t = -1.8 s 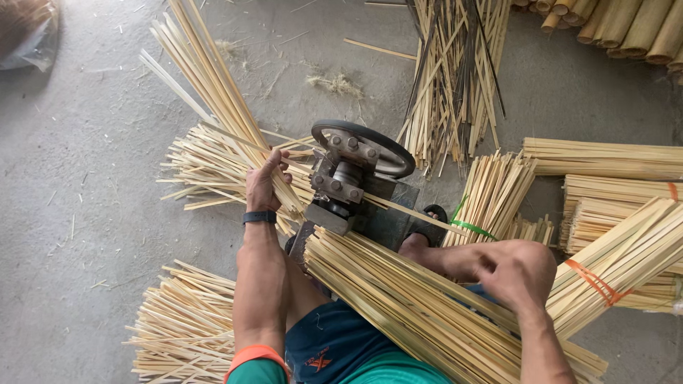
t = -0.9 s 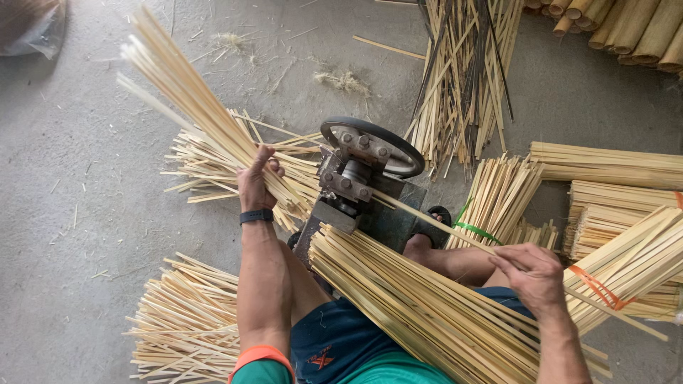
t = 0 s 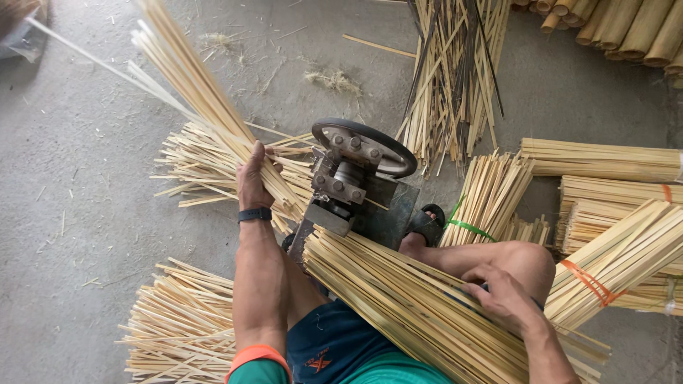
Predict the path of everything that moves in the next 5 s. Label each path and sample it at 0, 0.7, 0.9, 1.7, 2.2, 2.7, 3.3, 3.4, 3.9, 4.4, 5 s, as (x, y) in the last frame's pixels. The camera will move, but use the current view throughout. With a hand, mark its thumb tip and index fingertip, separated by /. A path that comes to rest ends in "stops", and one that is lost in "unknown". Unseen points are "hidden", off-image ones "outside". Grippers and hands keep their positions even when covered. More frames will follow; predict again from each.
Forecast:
bunch of split bamboo strips: (213, 107) (219, 109) (219, 108) (199, 131) (221, 106) (204, 120) (217, 112) (226, 108) (222, 109) (202, 122) (220, 108)
single bamboo strip: hidden (466, 244) (430, 222) hidden hidden hidden hidden hidden hidden hidden hidden
single bamboo strip: hidden hidden hidden (499, 254) (319, 172) (172, 119) hidden hidden hidden hidden hidden
single bamboo strip: hidden hidden hidden hidden hidden (498, 284) (469, 240) (419, 217) (179, 120) hidden hidden
single bamboo strip: hidden hidden hidden hidden hidden hidden hidden hidden (500, 274) (485, 252) hidden
left hand: (257, 144)/(262, 146) (272, 152)/(262, 143) (277, 152)/(267, 143) (245, 147)/(245, 142) (269, 148)/(263, 139) (247, 146)/(249, 136) (272, 150)/(259, 141) (274, 150)/(265, 142) (265, 147)/(263, 138) (250, 148)/(248, 143) (274, 147)/(261, 138)
right hand: (466, 285)/(466, 276) (473, 250)/(475, 247) (461, 242)/(464, 231) (497, 257)/(497, 252) (460, 277)/(463, 260) (478, 284)/(478, 277) (462, 249)/(461, 242) (459, 249)/(461, 232) (493, 282)/(492, 276) (476, 254)/(477, 246) (468, 256)/(468, 247)

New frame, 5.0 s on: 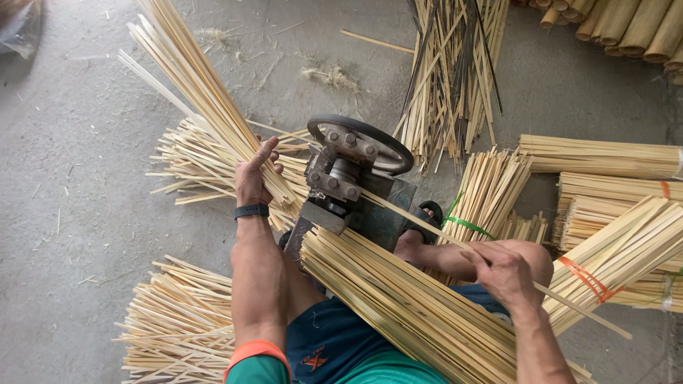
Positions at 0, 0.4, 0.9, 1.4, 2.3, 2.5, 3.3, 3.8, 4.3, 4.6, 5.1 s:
bunch of split bamboo strips: (216, 105) (215, 102) (217, 103) (187, 129) (220, 104) (221, 102) (200, 118) (215, 104) (219, 102) (199, 116) (195, 118)
single bamboo strip: (480, 254) (477, 249) (256, 142) hidden hidden hidden hidden hidden hidden hidden hidden
single bamboo strip: hidden hidden hidden (506, 265) (365, 195) (241, 137) hidden hidden hidden hidden hidden
single bamboo strip: hidden hidden hidden hidden hidden hidden (502, 258) (472, 248) (242, 140) (180, 124) hidden
single bamboo strip: hidden hidden hidden hidden hidden hidden hidden hidden (473, 285) (518, 266) (506, 254)
left hand: (271, 144)/(257, 135) (270, 142)/(259, 135) (268, 142)/(261, 134) (229, 145)/(244, 150) (273, 148)/(263, 139) (272, 146)/(263, 137) (249, 147)/(246, 141) (269, 147)/(258, 137) (269, 147)/(261, 137) (241, 143)/(242, 135) (250, 148)/(246, 142)
right hand: (465, 252)/(466, 243) (453, 245)/(454, 235) (448, 279)/(449, 271) (502, 269)/(501, 262) (459, 250)/(462, 240) (446, 288)/(447, 280) (488, 253)/(485, 250) (449, 241)/(449, 236) (460, 282)/(457, 281) (508, 265)/(507, 262) (489, 251)/(492, 245)

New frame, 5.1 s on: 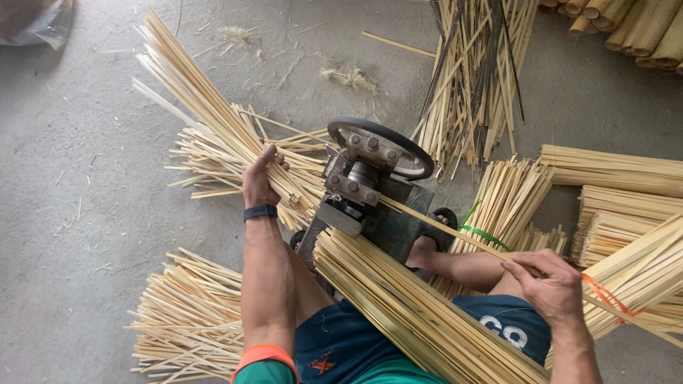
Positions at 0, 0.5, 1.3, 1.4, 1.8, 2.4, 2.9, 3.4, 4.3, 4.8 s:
bunch of split bamboo strips: (219, 115) (243, 106) (130, 175) (111, 225) (142, 324) hidden hidden hidden hidden hidden
single bamboo strip: (523, 267) (328, 172) hidden hidden hidden hidden hidden hidden hidden hidden
single bamboo strip: hidden hidden hidden hidden hidden (507, 273) (518, 264) (510, 262) (225, 123) (189, 100)
left hand: (269, 147)/(265, 141) (290, 149)/(286, 143) (188, 175)/(194, 172) (170, 217)/(170, 220) (205, 307)/(176, 341) (328, 349)/(321, 356) (383, 356)/(374, 361) (387, 335)/(379, 337) (292, 146)/(303, 142) (265, 149)/(278, 142)
right hand: (505, 262)/(509, 257) (472, 269)/(477, 253) (416, 298)/(423, 286) (415, 297)/(422, 287) (429, 294)/(430, 286) (502, 276)/(504, 264) (489, 258)/(490, 246) (482, 257)/(484, 245) (453, 299)/(452, 293) (523, 276)/(521, 265)

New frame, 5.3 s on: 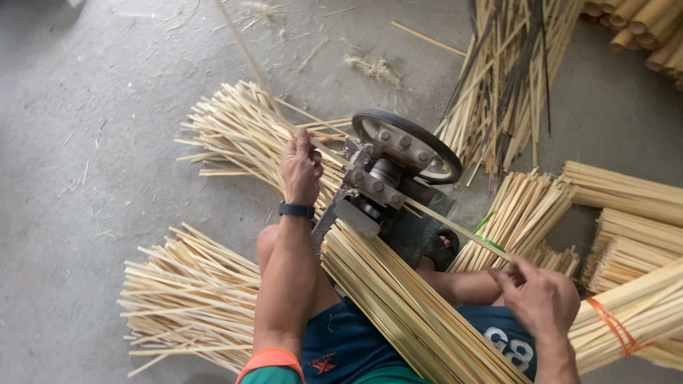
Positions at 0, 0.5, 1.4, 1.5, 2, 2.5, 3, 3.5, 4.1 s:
small bunch of split bamboo strips: (272, 101) (263, 106) (273, 109) (275, 109) (231, 122) (248, 115) (275, 111) (274, 107) (264, 110)
single bamboo strip: (411, 203) (230, 103) hidden hidden hidden hidden hidden hidden hidden
single bamboo strip: hidden (499, 293) (285, 123) (261, 108) hidden hidden hidden hidden hidden
single bamboo strip: hidden hidden hidden hidden (514, 288) (520, 271) (517, 273) (468, 238) (221, 103)
left hand: (300, 130)/(313, 138) (285, 129)/(302, 131) (290, 127)/(307, 132) (290, 127)/(307, 132) (253, 134)/(273, 133) (268, 130)/(287, 136) (303, 129)/(311, 132) (303, 129)/(313, 136) (283, 125)/(300, 131)
right hand: (492, 275)/(501, 262) (505, 297)/(501, 289) (434, 300)/(432, 294) (434, 301)/(433, 301) (502, 293)/(504, 283) (516, 274)/(519, 265) (483, 257)/(482, 254) (483, 255)/(482, 243) (510, 287)/(506, 284)

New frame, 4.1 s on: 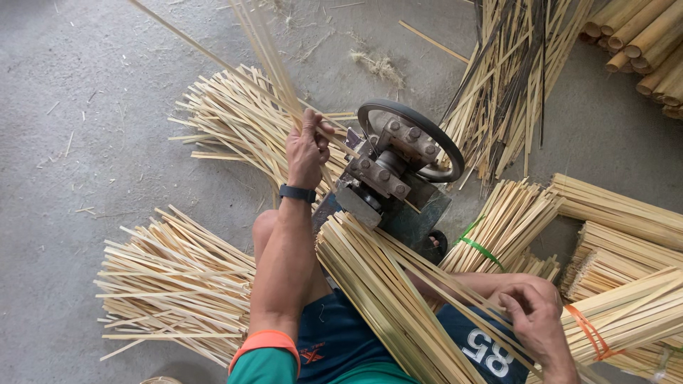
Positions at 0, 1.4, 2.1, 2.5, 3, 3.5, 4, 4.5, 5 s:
small bunch of split bamboo strips: (288, 94) (295, 94) (269, 96) (288, 94) (287, 96) (268, 98) (301, 93) (282, 93) (278, 95)
single bamboo strip: (512, 309) (265, 81) hidden hidden hidden hidden hidden hidden hidden
single bamboo strip: hidden (498, 305) (528, 285) (464, 242) (227, 70) hidden hidden hidden hidden
single bamboo strip: hidden hidden hidden hidden (499, 310) (524, 291) (445, 224) (216, 69) hidden
single bamboo strip: hidden hidden hidden hidden hidden hidden hidden (502, 302) (498, 261)
left hand: (305, 112)/(320, 120) (312, 113)/(326, 124) (296, 114)/(303, 127) (316, 119)/(323, 127) (303, 114)/(316, 123) (285, 113)/(298, 122) (322, 119)/(334, 132) (298, 113)/(311, 123) (308, 116)/(308, 117)
right hand: (502, 298)/(499, 295) (483, 302)/(481, 295) (523, 279)/(526, 286) (488, 266)/(491, 265) (486, 309)/(482, 303) (532, 292)/(527, 287) (494, 270)/(499, 265) (506, 304)/(505, 302) (488, 259)/(488, 253)

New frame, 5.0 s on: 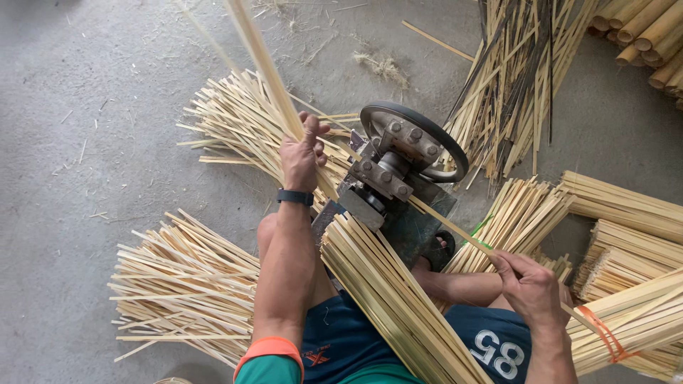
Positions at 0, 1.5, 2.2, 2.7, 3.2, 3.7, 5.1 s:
large untied bundle of bamboo strips: (393, 307) (393, 307) (386, 299) (434, 319) stops
small bunch of split bamboo strips: (280, 98) (296, 95) (296, 91) (296, 95) (267, 94) (297, 94) (289, 93)
single bamboo strip: hidden (495, 262) (232, 77) (230, 80) hidden hidden hidden
single bamboo strip: hidden hidden hidden hidden (523, 299) (487, 253) hidden
left hand: (310, 119)/(310, 119) (325, 121)/(325, 121) (320, 118)/(327, 126) (321, 119)/(328, 126) (293, 116)/(303, 122) (328, 126)/(336, 134) (324, 125)/(322, 123)
right hand: (491, 260)/(492, 254) (481, 257)/(480, 252) (403, 362)/(421, 290) (480, 302)/(482, 285) (530, 305)/(527, 299) (485, 261)/(488, 252) (501, 273)/(495, 266)

